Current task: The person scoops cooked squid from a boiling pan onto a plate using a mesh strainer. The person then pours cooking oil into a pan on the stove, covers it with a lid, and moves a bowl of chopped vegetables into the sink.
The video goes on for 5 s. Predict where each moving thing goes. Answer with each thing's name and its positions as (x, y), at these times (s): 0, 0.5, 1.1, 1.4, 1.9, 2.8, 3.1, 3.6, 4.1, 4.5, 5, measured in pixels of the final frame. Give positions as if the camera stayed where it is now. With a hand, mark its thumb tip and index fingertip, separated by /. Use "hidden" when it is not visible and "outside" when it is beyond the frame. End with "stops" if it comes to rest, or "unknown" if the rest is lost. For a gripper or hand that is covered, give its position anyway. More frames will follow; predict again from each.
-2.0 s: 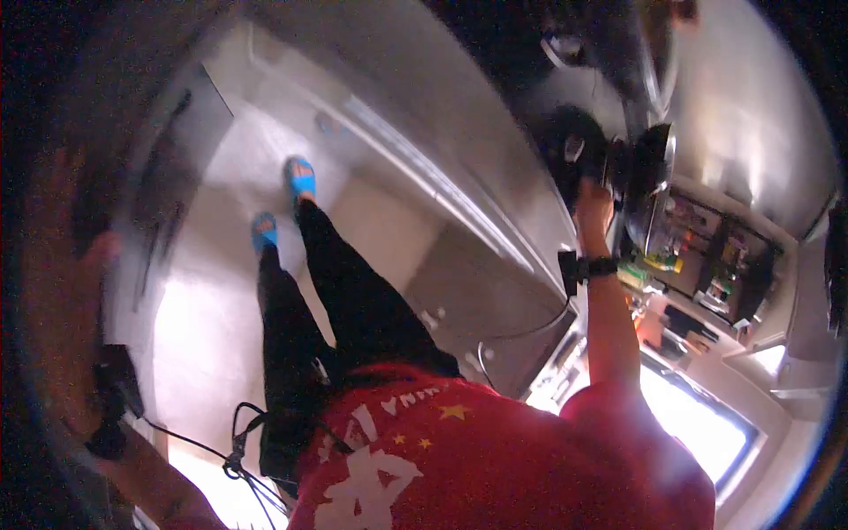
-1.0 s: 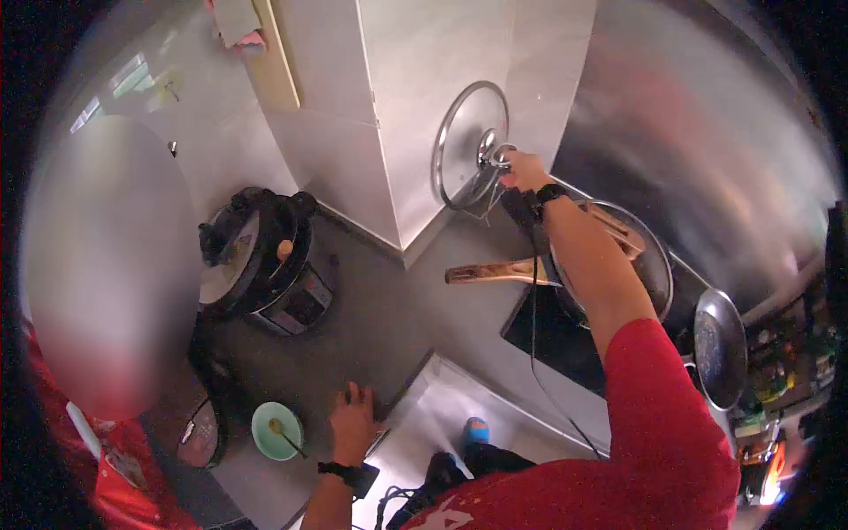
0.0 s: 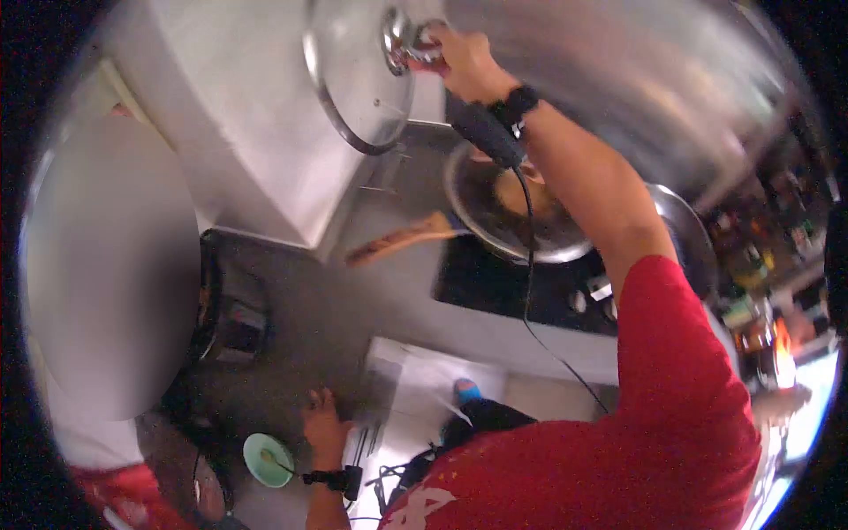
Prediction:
glass lid with steel knob: (364, 60) (672, 192) (672, 244) (667, 241) (676, 243) (691, 263) stops
blue-patterned plate of squid: hidden hidden hidden hidden (728, 424) (728, 424) (728, 424) (728, 424) (728, 424) (726, 425) (733, 472)
left hand: (350, 424)/(324, 390) (351, 424)/(326, 388) (353, 423)/(328, 384) (347, 427)/(323, 386) (343, 421)/(323, 384) (444, 462)/(421, 437) (607, 465)/(622, 441) (711, 500)/(715, 490) (726, 441)/(720, 434) (726, 435)/(729, 425) (744, 468)/(747, 457)
right hand: (427, 57)/(426, 38) (702, 160)/(703, 167) (701, 219)/(703, 224) (698, 216)/(701, 221) (706, 231)/(715, 241) (628, 529)/(632, 527) outside outside outside outside outside

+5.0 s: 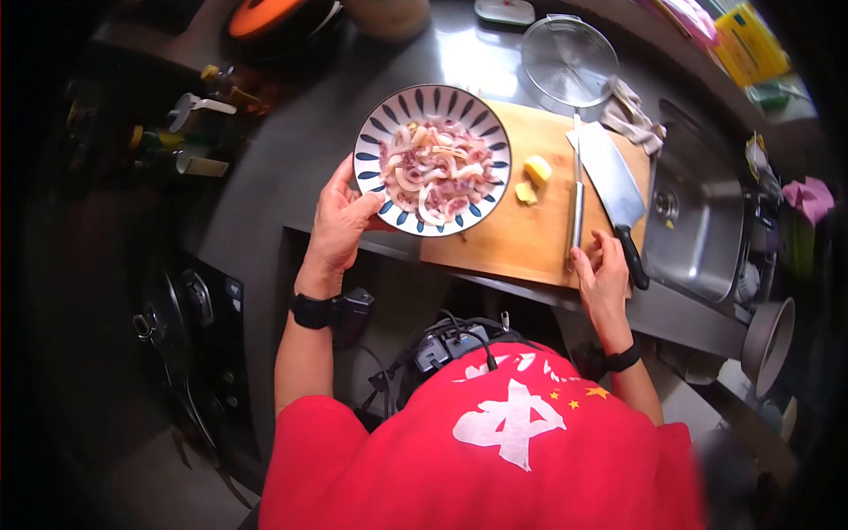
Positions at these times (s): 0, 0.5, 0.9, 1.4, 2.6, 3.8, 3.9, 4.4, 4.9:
blue-patterned plate of squid: (432, 160) (594, 249) (626, 267) (624, 276) (627, 291) (633, 307) (634, 310) (648, 309) (645, 292)
left hand: (386, 189)/(379, 150) (571, 268)/(568, 220) (602, 286)/(596, 242) (605, 292)/(599, 247) (601, 300)/(603, 252) (608, 309)/(620, 260) (608, 312)/(624, 263) (623, 310)/(637, 265) (630, 301)/(631, 260)
right hand: (578, 251)/(593, 233) (678, 290)/(661, 272) (691, 302)/(683, 279) (673, 312)/(670, 292) (667, 319)/(674, 293) (656, 271)/(665, 266) (656, 269)/(668, 263) (695, 261)/(703, 246) (727, 319)/(731, 307)

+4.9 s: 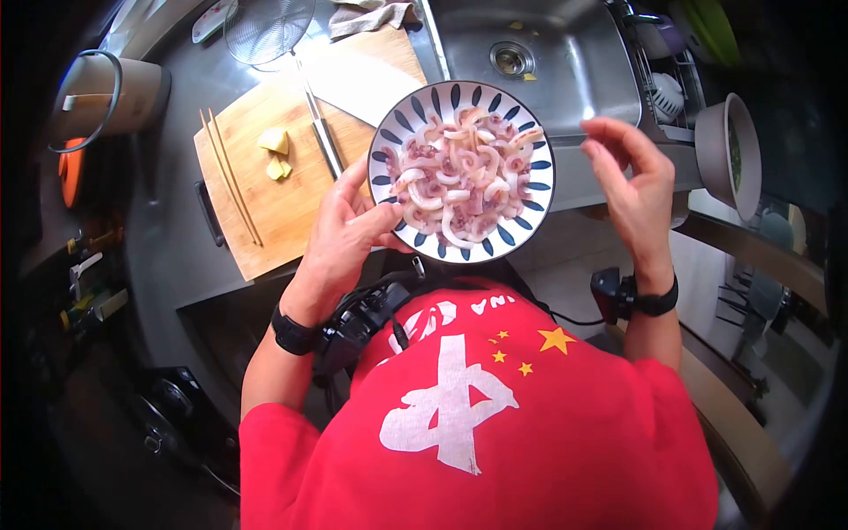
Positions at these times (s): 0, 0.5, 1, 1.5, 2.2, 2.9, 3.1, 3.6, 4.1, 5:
blue-patterned plate of squid: (461, 172) (453, 198) (419, 181) (415, 194) (386, 198) (364, 206) (375, 203) (396, 206) (373, 202) (325, 180)
left hand: (402, 205)/(397, 154) (393, 226)/(386, 173) (379, 221)/(367, 172) (378, 224)/(373, 175) (360, 227)/(349, 176) (346, 235)/(334, 183) (353, 235)/(339, 181) (370, 235)/(357, 184) (356, 232)/(342, 181) (310, 226)/(292, 173)
right hand: (596, 141)/(591, 122) (480, 224)/(448, 198) (479, 271)/(454, 258) (509, 179)/(466, 157) (487, 194)/(453, 187) (476, 194)/(454, 188) (504, 174)/(490, 165) (394, 210)/(390, 192) (418, 218)/(419, 198) (530, 133)/(536, 140)

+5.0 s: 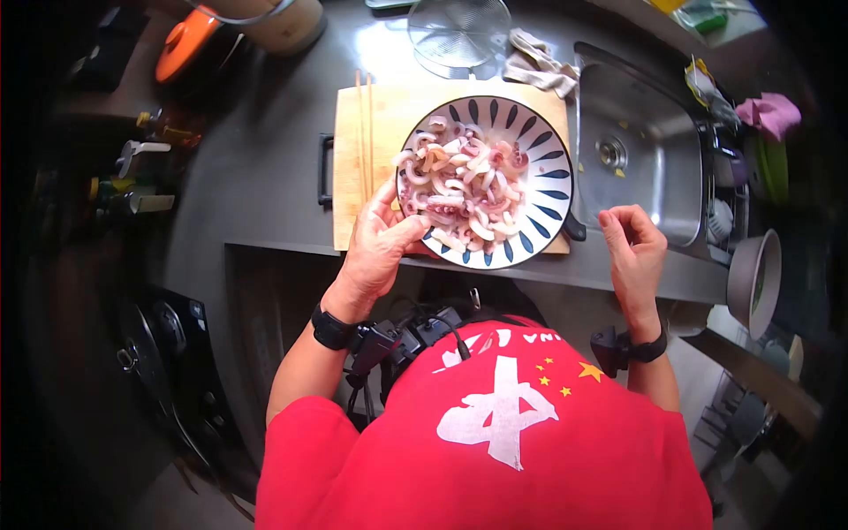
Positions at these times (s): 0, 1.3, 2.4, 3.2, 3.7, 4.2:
blue-patterned plate of squid: (484, 183) (297, 124) (291, 111) stops
mesh strainer with steel handle: (460, 37) (460, 37) (460, 37) (460, 37) (491, 41) (683, 160)
left hand: (423, 214)/(419, 170) (272, 154)/(268, 143) (265, 337)/(253, 317) (336, 322)/(326, 287) (347, 314)/(350, 284) (635, 294)/(631, 291)
right hand: (600, 210)/(602, 217) (558, 68)/(561, 65) (535, 285)/(550, 292) (476, 204)/(500, 187) (477, 164)/(474, 169) (615, 317)/(612, 307)

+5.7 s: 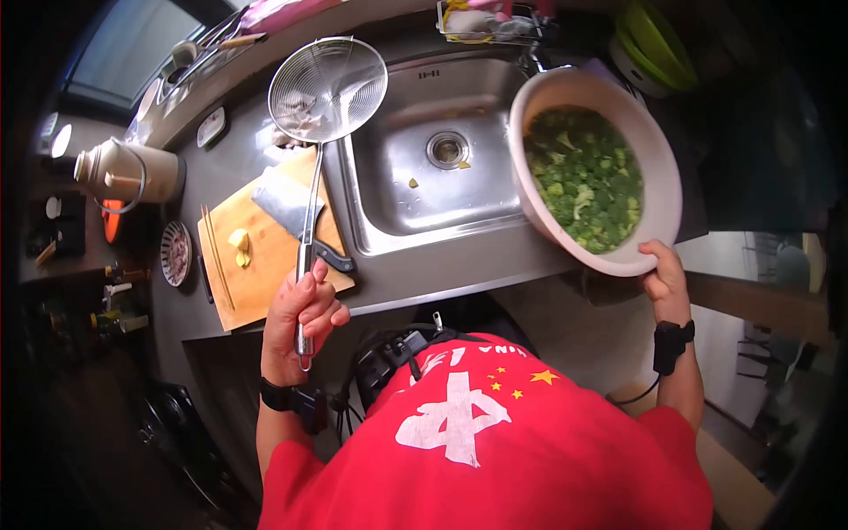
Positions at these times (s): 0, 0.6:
mesh strainer with steel handle: (325, 113) (222, 137)
pale pink basin of chopped broccoli: (594, 172) (470, 161)
left hand: (306, 271)/(316, 275) (252, 300)/(254, 296)
right hand: (641, 242)/(638, 229) (536, 222)/(531, 207)

